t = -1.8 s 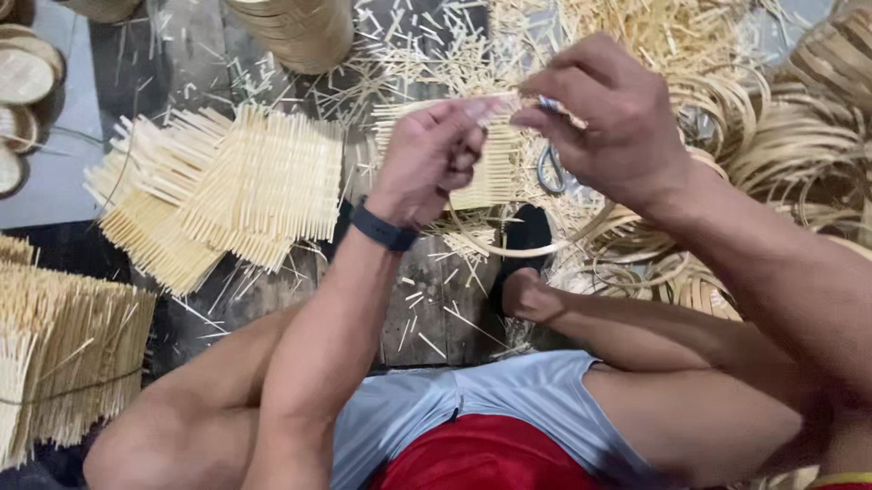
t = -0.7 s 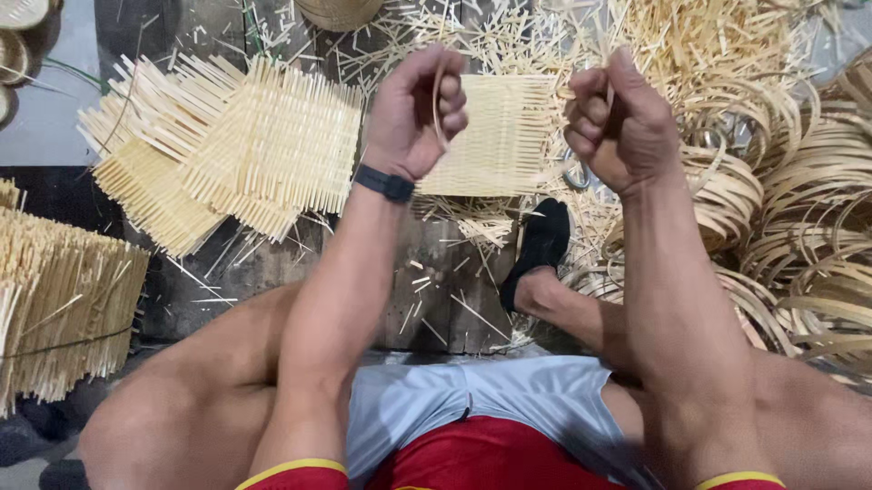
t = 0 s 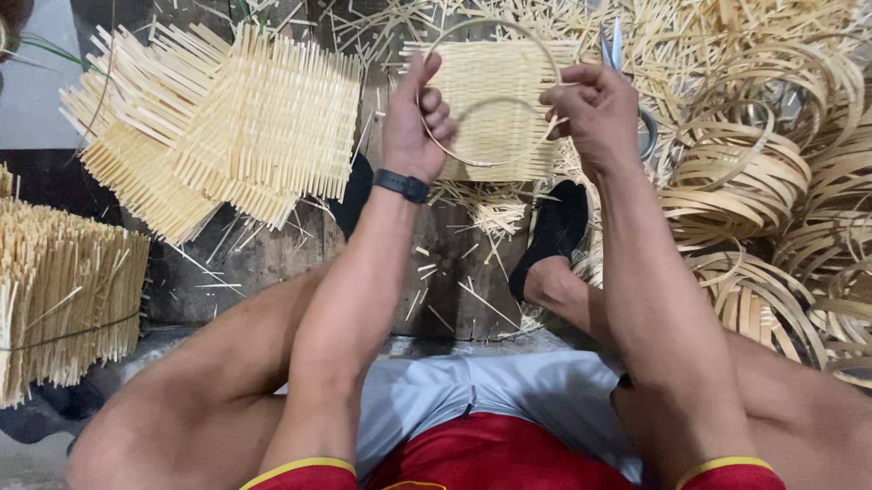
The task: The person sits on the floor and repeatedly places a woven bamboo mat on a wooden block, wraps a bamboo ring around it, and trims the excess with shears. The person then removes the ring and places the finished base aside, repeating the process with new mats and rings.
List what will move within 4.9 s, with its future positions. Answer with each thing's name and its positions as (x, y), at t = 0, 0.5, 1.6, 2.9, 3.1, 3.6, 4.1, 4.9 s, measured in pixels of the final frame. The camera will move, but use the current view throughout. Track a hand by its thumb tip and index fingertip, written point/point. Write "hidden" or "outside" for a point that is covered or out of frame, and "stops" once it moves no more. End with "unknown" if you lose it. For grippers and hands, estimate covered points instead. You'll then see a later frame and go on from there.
thin bamboo ring: (490, 93) (479, 115) (486, 113) (499, 101) (522, 68) (482, 108) (482, 116) (493, 123)
woven bamboo mat: (490, 109) (490, 109) (490, 109) (513, 84) (539, 61) (500, 88) (501, 96) (507, 104)
round wooden block: hidden hidden hidden hidden hidden (483, 106) (483, 115) (498, 121)
large metal shears: (624, 93) (624, 93) (624, 93) (624, 93) (624, 93) (607, 103) (676, 83) (573, 122)
left hand: (418, 62)/(436, 63) (429, 115)/(420, 107) (433, 99)/(424, 94) (509, 43)/(496, 46) (497, 85)/(492, 66) (512, 135)/(464, 76) (499, 158)/(499, 93) (501, 163)/(490, 84)
right hand: (554, 89)/(560, 79) (532, 105)/(536, 89) (527, 105)/(539, 80) (571, 42)/(577, 54) (684, 82)/(699, 86) (587, 161)/(614, 148) (592, 140)/(592, 143) (580, 159)/(599, 147)

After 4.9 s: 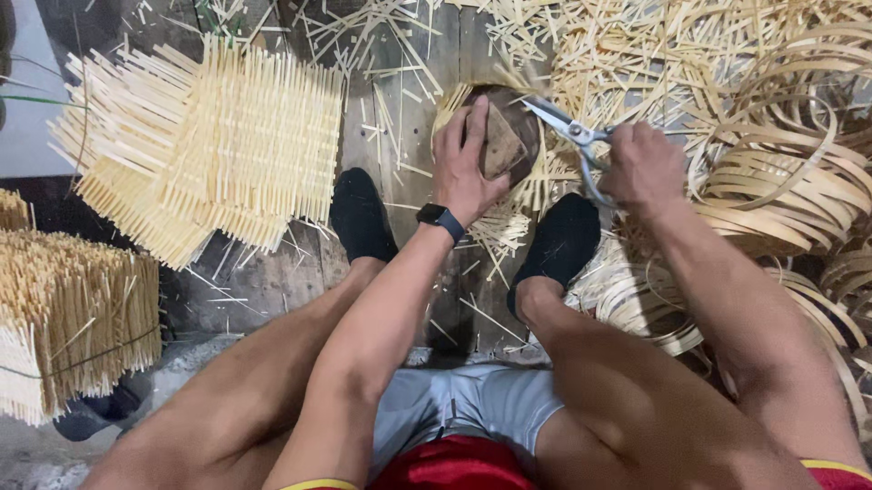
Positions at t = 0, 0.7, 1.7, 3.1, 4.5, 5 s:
round wooden block: (496, 136) (503, 138) (495, 143) (496, 140) (492, 138) (493, 155)
large metal shears: (582, 137) (584, 125) (584, 121) (571, 117) (651, 99) (685, 133)
left hand: (504, 179)/(482, 98) (508, 173)/(482, 101) (513, 173)/(466, 107) (497, 175)/(483, 107) (499, 189)/(506, 120) (484, 187)/(415, 152)
right hand: (601, 163)/(626, 147) (607, 146)/(623, 131) (589, 155)/(631, 129) (589, 148)/(623, 131) (622, 111)/(635, 126) (645, 159)/(664, 150)

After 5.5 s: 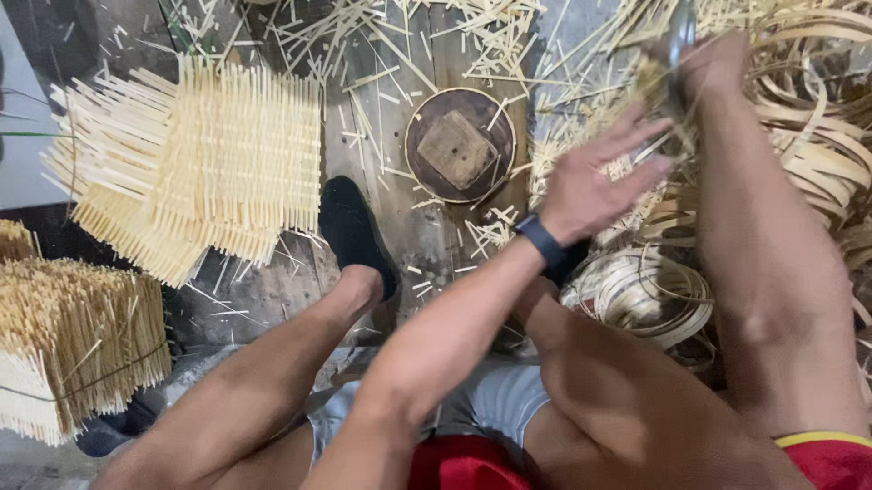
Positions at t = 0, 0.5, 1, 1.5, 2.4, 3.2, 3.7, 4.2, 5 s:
thin bamboo ring: (461, 144) (472, 155) (474, 148) (482, 153) (489, 148) (416, 127) outside outside hidden
woven bamboo mat: hidden hidden hidden hidden (493, 136) (428, 119) outside outside hidden
round wooden block: (459, 146) (459, 146) (459, 146) (481, 154) (510, 160) (576, 154) (499, 196) (464, 189) (422, 175)
woven bamboo mat: (245, 152) (245, 152) (245, 152) (245, 152) (245, 152) (245, 152) (245, 152) (245, 152) (227, 164)
left hand: (639, 176)/(639, 135) (461, 105)/(456, 102) (464, 94)/(453, 85) (438, 165)/(437, 165) (473, 157)/(466, 128) (437, 121)/(406, 90) (253, 14)/outside outside (316, 174)/(253, 140)
right hand: (658, 57)/(682, 58) (519, 154)/(523, 144) (526, 146)/(532, 147) (533, 162)/(533, 166) (511, 178)/(547, 128) (631, 149)/(623, 111) (558, 175)/(560, 158) (528, 181)/(524, 145) (509, 154)/(505, 158)

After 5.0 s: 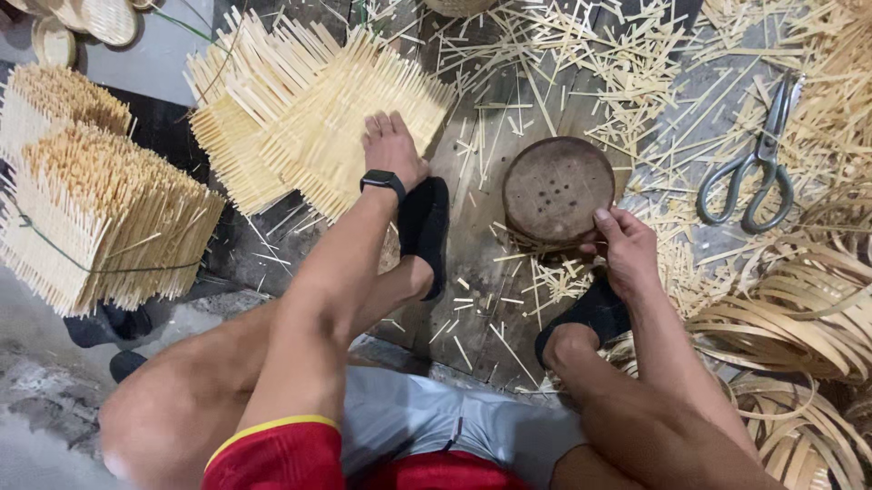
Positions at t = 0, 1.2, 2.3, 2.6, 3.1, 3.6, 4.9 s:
woven bamboo mat: (354, 122) (564, 191) (598, 235) stops
thin bamboo ring: hidden hidden (689, 377) (634, 293) (619, 234) (588, 196) (590, 199)
left hand: (423, 163)/(389, 113) (518, 185)/(506, 163) (707, 177)/(662, 260) (630, 161)/(636, 217) (596, 145)/(575, 171) (536, 160)/(534, 156) (537, 178)/(533, 168)
right hand: (601, 213)/(593, 216) (623, 218)/(648, 205) (687, 276)/(702, 279) (662, 221)/(688, 193) (724, 199)/(700, 237) (657, 204)/(661, 200) (651, 205)/(656, 203)

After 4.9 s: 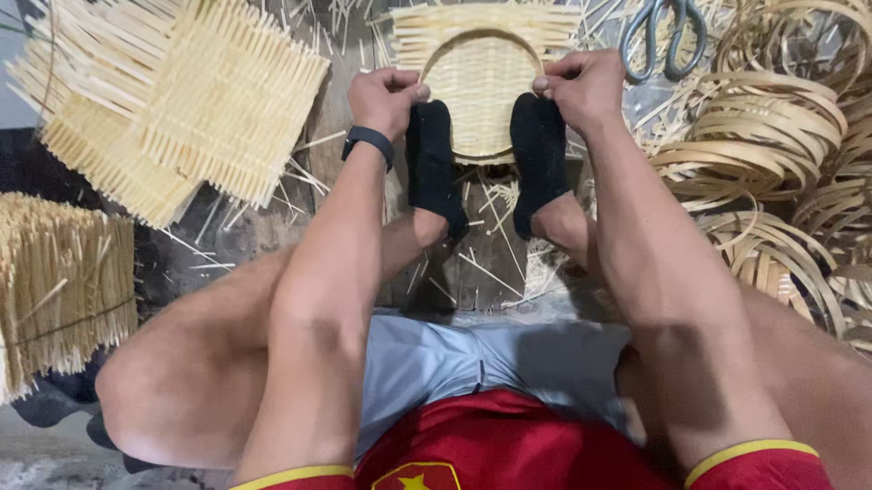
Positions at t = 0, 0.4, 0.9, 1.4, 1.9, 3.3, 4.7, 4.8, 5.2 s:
round wooden block: hidden hidden hidden hidden (466, 83) (467, 88) (494, 82) (491, 83) (486, 88)
large metal shears: (664, 20) (664, 20) (664, 20) (664, 20) (653, 4) (577, 101) (573, 71) stops
woven bamboo mat: (482, 84) (496, 57) (485, 63) (486, 97) (475, 80) (470, 82) (493, 80) (491, 81) (485, 83)
thin bamboo ring: (481, 95) (487, 83) (486, 85) (481, 101) (469, 85) (468, 88) (494, 81) (491, 82) (486, 86)
left hand: (422, 91)/(414, 82) (482, 27)/(479, 12) (483, 13)/(482, 21) (496, 47)/(483, 25) (459, 150)/(451, 120) (505, 113)/(439, 65) (522, 114)/(496, 49) (520, 115)/(493, 47) (508, 121)/(475, 50)
right hand: (538, 78)/(543, 74) (457, 154)/(463, 86) (495, 28)/(510, 1) outside (624, 84)/(641, 81) (562, 127)/(602, 109) (594, 94)/(613, 82) (581, 107)/(617, 79) (583, 105)/(620, 74)

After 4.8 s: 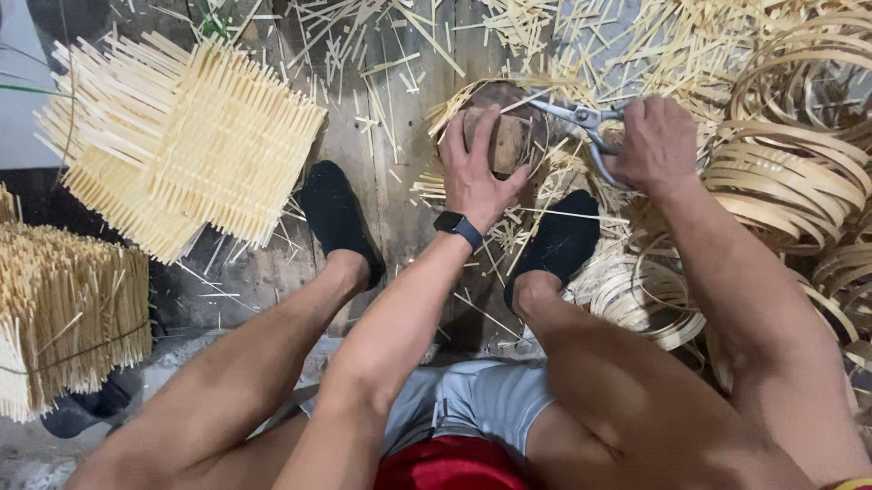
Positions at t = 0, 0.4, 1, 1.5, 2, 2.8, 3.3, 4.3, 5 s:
round wooden block: (497, 133) (493, 138) (500, 134) (488, 135) (491, 129) (491, 134) (496, 154) (506, 135) (529, 142)
large metal shears: (587, 118) (590, 118) (575, 109) (576, 112) (584, 114) (619, 108) (661, 86) stops
thin bamboo ring: (496, 135) (491, 138) (500, 134) (487, 135) (491, 129) (491, 132) (494, 143) (507, 138) (510, 118)
left hand: (524, 171)/(497, 105) (512, 176)/(478, 107) (524, 178)/(506, 111) (500, 172)/(496, 103) (523, 159)/(510, 106) (503, 166)/(504, 111) (496, 93)/(488, 84) (471, 172)/(477, 165) (477, 129)/(473, 107)
right hand: (599, 152)/(641, 125) (602, 151)/(644, 120) (600, 132)/(626, 105) (598, 138)/(627, 128) (599, 148)/(632, 137) (610, 123)/(637, 121) (545, 134)/(551, 127) (544, 164)/(545, 174) (526, 161)/(546, 127)

